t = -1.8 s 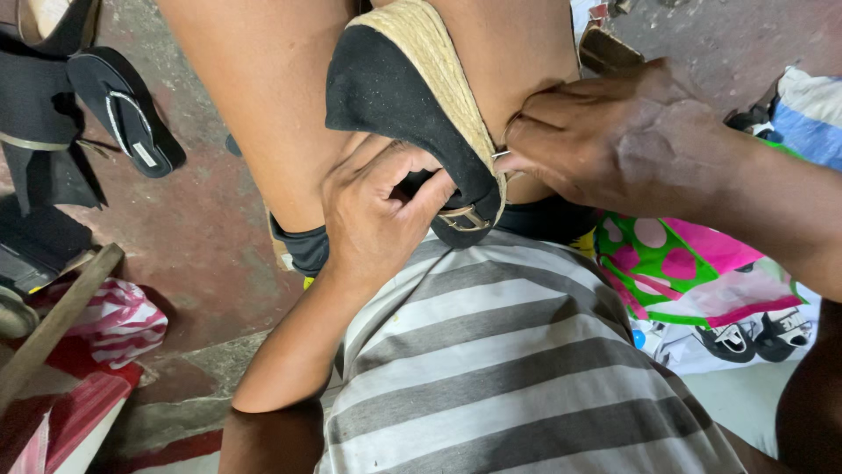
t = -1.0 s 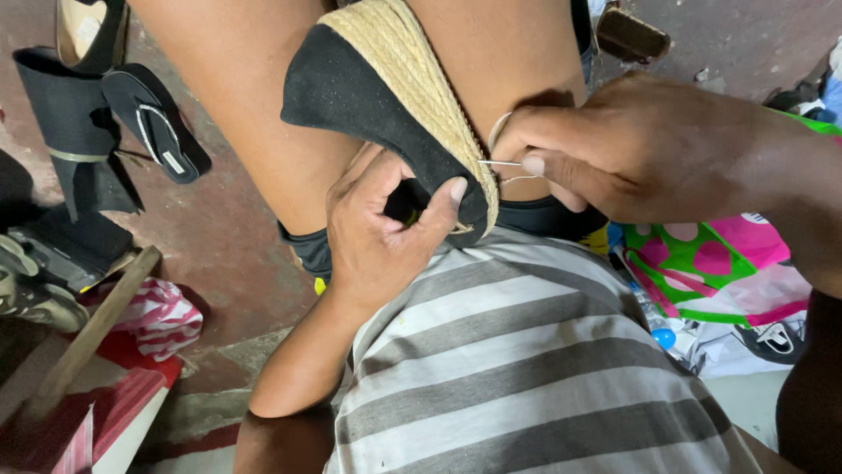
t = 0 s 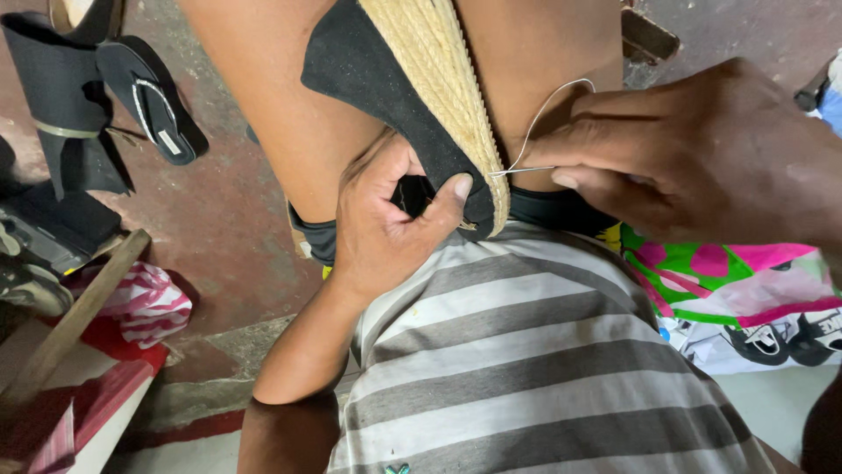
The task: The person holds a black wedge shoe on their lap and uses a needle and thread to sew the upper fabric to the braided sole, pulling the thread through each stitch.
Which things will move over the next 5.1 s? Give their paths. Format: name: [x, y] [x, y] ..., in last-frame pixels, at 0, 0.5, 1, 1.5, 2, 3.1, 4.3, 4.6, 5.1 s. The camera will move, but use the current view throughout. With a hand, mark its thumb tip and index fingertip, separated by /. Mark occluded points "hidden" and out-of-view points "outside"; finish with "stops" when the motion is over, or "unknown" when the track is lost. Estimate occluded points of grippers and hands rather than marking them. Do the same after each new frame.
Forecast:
black wedge shoe with braided sole: [418, 95] [421, 99] [422, 98] [430, 101] [431, 106] [513, 125] [450, 117] [445, 121] [435, 91]
wooden-handled sewing awl: [553, 167] [542, 169] [508, 167] [515, 162] [517, 164] hidden [538, 159] [533, 167] hidden
white sewing thread: [537, 116] [537, 116] [537, 116] [537, 116] [537, 116] hidden [424, 204] [442, 229] [512, 136]
left hand: [461, 180]/[450, 161] [462, 185]/[454, 163] [463, 183]/[453, 163] [445, 180]/[450, 162] [469, 181]/[450, 166] [480, 236]/[466, 224] [451, 204]/[427, 164] [410, 243]/[401, 241] [425, 146]/[414, 165]
right hand: [572, 185]/[530, 160] [560, 183]/[514, 164] [573, 185]/[518, 155] [571, 184]/[539, 154] [574, 179]/[539, 145] [595, 163]/[599, 152] [556, 157]/[549, 151] [555, 170]/[543, 157] [536, 171]/[541, 153]

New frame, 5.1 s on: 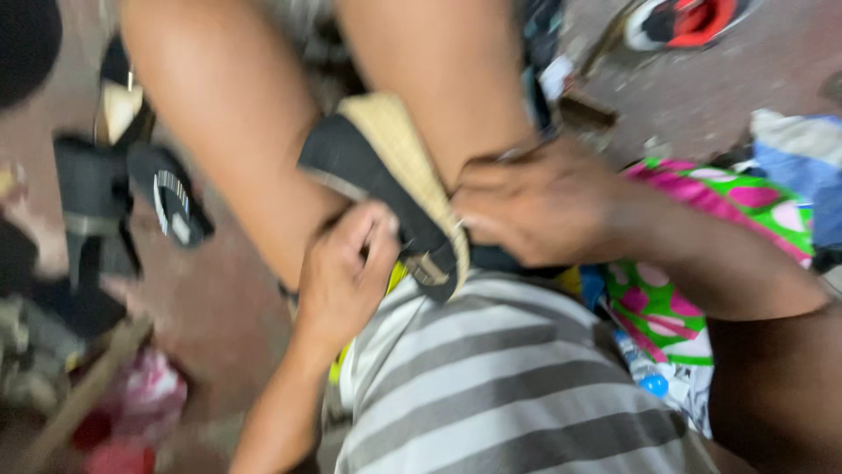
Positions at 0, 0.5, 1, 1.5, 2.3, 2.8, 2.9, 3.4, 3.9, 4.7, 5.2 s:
black wedge shoe with braided sole: [391, 184] [390, 196] [400, 201] [398, 197] [378, 208] [380, 206] [379, 200] [377, 196] [390, 207] [396, 208] [389, 209]
wooden-handled sewing awl: hidden hidden hidden [483, 180] [491, 224] [532, 222] [501, 234] [522, 224] [545, 213] [492, 233] [486, 231]
white sewing thread: [447, 211] [480, 158] [470, 175] [460, 193] [452, 236] [472, 254] [452, 247] [476, 188] [488, 216] [470, 226] [464, 227]
left hand: [389, 225]/[382, 240] [393, 235]/[391, 236] [399, 230]/[392, 239] [410, 222]/[403, 236] [424, 242]/[423, 233] [468, 257]/[453, 179] [466, 259]/[443, 177] [487, 266]/[434, 160] [376, 245]/[372, 220] [345, 249]/[351, 253] [354, 260]/[364, 252]
right hand: [475, 234]/[476, 220] [470, 233]/[453, 215] [466, 220]/[465, 201] [473, 215]/[518, 164] [475, 275]/[474, 232] [498, 245]/[507, 235] [476, 251]/[483, 238] [601, 133]/[589, 109] [539, 222]/[516, 190] [449, 268]/[449, 201] [446, 271]/[443, 206]

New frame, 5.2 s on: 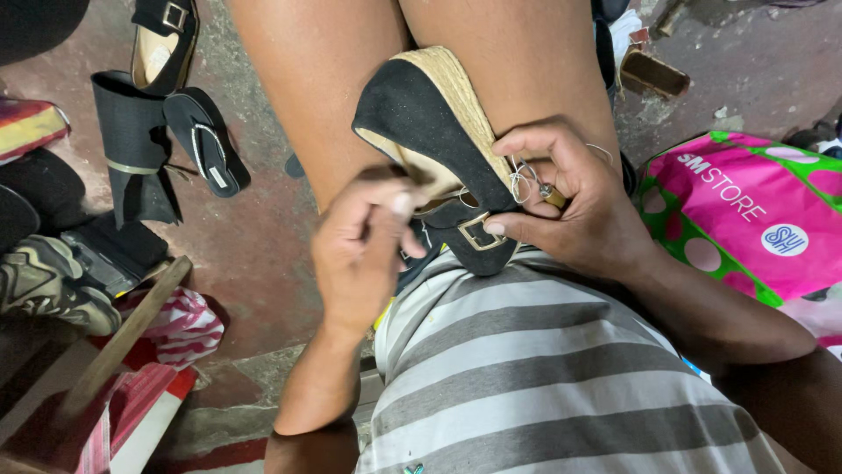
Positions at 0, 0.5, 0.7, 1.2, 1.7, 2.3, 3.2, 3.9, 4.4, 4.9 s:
wooden-handled sewing awl: [546, 190] [546, 187] [544, 193] [556, 192] [547, 186] [590, 185] hidden [589, 163] [528, 192] [501, 187]
white sewing thread: [522, 182] [522, 177] [515, 183] [532, 182] [370, 186] [519, 173] [503, 164] [529, 169] [501, 192] [501, 192]
left hand: [398, 204]/[408, 197] [454, 192]/[454, 181] [425, 187]/[432, 196] [479, 206]/[477, 192] [275, 179]/[268, 190] [452, 190]/[420, 199] [468, 203]/[440, 198] [490, 196]/[455, 214] [467, 200]/[465, 193] [466, 201]/[456, 198]
right hand: [493, 229]/[502, 156] [493, 224]/[501, 149] [491, 230]/[497, 156] [500, 226]/[511, 153] [495, 226]/[505, 154] [534, 225]/[537, 125] [499, 170]/[520, 185] [594, 112]/[556, 146] [546, 200]/[515, 175] [558, 206]/[513, 175]

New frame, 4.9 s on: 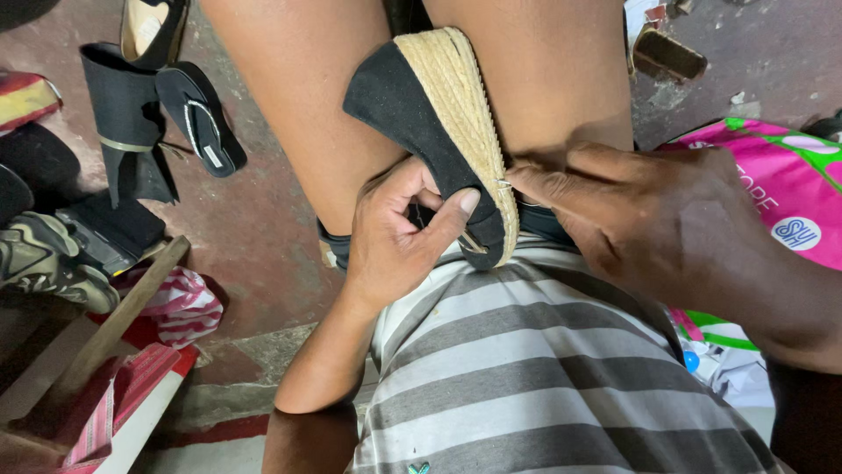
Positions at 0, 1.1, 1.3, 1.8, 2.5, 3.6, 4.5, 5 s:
black wedge shoe with braided sole: [439, 140] [486, 140] [479, 140] [491, 149] [493, 151] [517, 106] [492, 111] [501, 125]
wooden-handled sewing awl: [510, 183] [606, 153] [620, 146] [604, 149] [595, 165] [589, 154] [558, 166] [571, 167]
white sewing thread: [505, 186] hidden hidden hidden hidden [483, 200] [567, 174] [566, 196]
left hand: [473, 197]/[462, 193] [504, 238]/[479, 193] [499, 230]/[474, 185] [505, 231]/[484, 189] [512, 229]/[488, 184] [431, 212]/[428, 217] [492, 176]/[477, 175] [515, 187]/[507, 182]
right hand: [572, 205]/[525, 171] [575, 162]/[550, 159] [572, 156]/[556, 152] [559, 175]/[566, 161] [549, 195]/[555, 176] [621, 153]/[600, 142] [571, 183]/[589, 166] [576, 192]/[613, 160]

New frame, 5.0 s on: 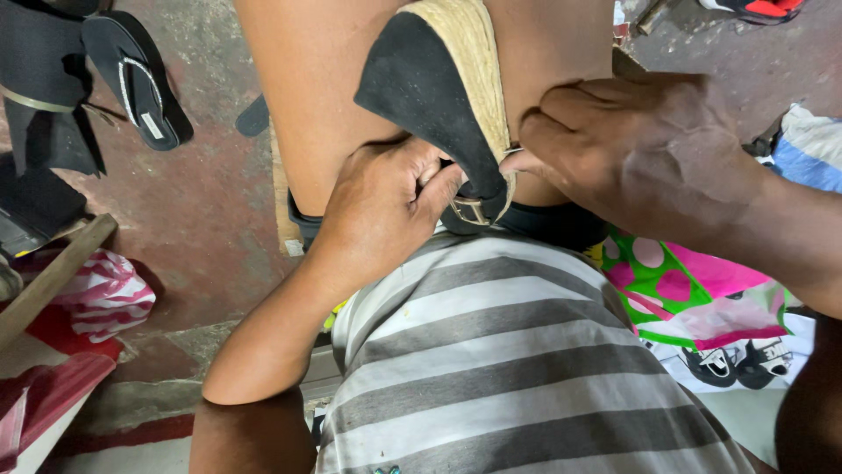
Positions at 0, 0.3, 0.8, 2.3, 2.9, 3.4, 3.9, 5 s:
black wedge shoe with braided sole: [450, 103] [459, 105] [446, 103] [452, 106] [425, 98] [468, 87] [456, 80] [443, 89]
wooden-handled sewing awl: [516, 149] [534, 146] [534, 136] [538, 139] [576, 122] [582, 130] [578, 126] [578, 168]
white sewing thread: [510, 182] [521, 173] [537, 160] [543, 162] [527, 158] [526, 154] [531, 147] [514, 186]
left hand: [462, 168]/[454, 162] [470, 169]/[459, 163] [456, 160]/[423, 185] [466, 187]/[433, 185] [473, 141]/[416, 181] [514, 183]/[504, 160] [515, 146]/[502, 139] [515, 190]/[520, 82]
right hand: [520, 174]/[555, 143] [525, 165]/[585, 131] [586, 147]/[565, 128] [574, 146]/[547, 135] [605, 135]/[610, 121] [592, 139]/[606, 128] [595, 138]/[609, 129] [533, 182]/[548, 178]

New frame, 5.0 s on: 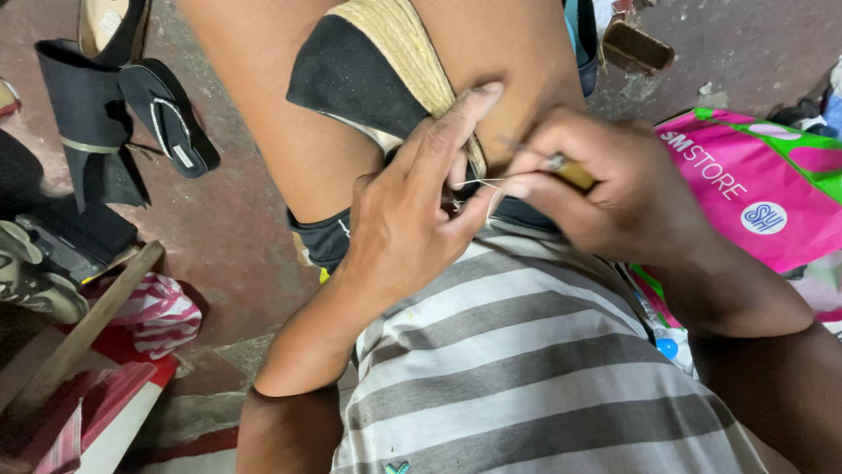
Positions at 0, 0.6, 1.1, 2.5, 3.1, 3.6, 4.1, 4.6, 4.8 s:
black wedge shoe with braided sole: [395, 103] [395, 98] [404, 105] [420, 108] [406, 109] [412, 119] [426, 134] [396, 121] [401, 114]
wooden-handled sewing awl: [555, 162] [564, 168] [571, 173] [591, 175] [595, 129] [526, 148] [543, 127] [616, 114] [563, 164]
white sewing thread: [492, 186] [500, 140] [501, 180] [506, 144] [389, 175] [393, 186] [390, 185] [496, 144] [498, 159]
left hand: [497, 189]/[481, 85] [523, 218]/[444, 66] [478, 197]/[441, 128] [433, 165]/[413, 153] [321, 177]/[313, 171] [404, 179]/[361, 180] [374, 189]/[347, 207] [423, 170]/[407, 172] [408, 167]/[375, 169]
right hand: [511, 180]/[526, 175] [714, 7]/[704, 7] [540, 180]/[531, 141] [537, 171]/[540, 92] [540, 151]/[555, 154] [492, 155]/[512, 174] [493, 129]/[510, 144] [598, 107]/[579, 80] [541, 168]/[534, 144]

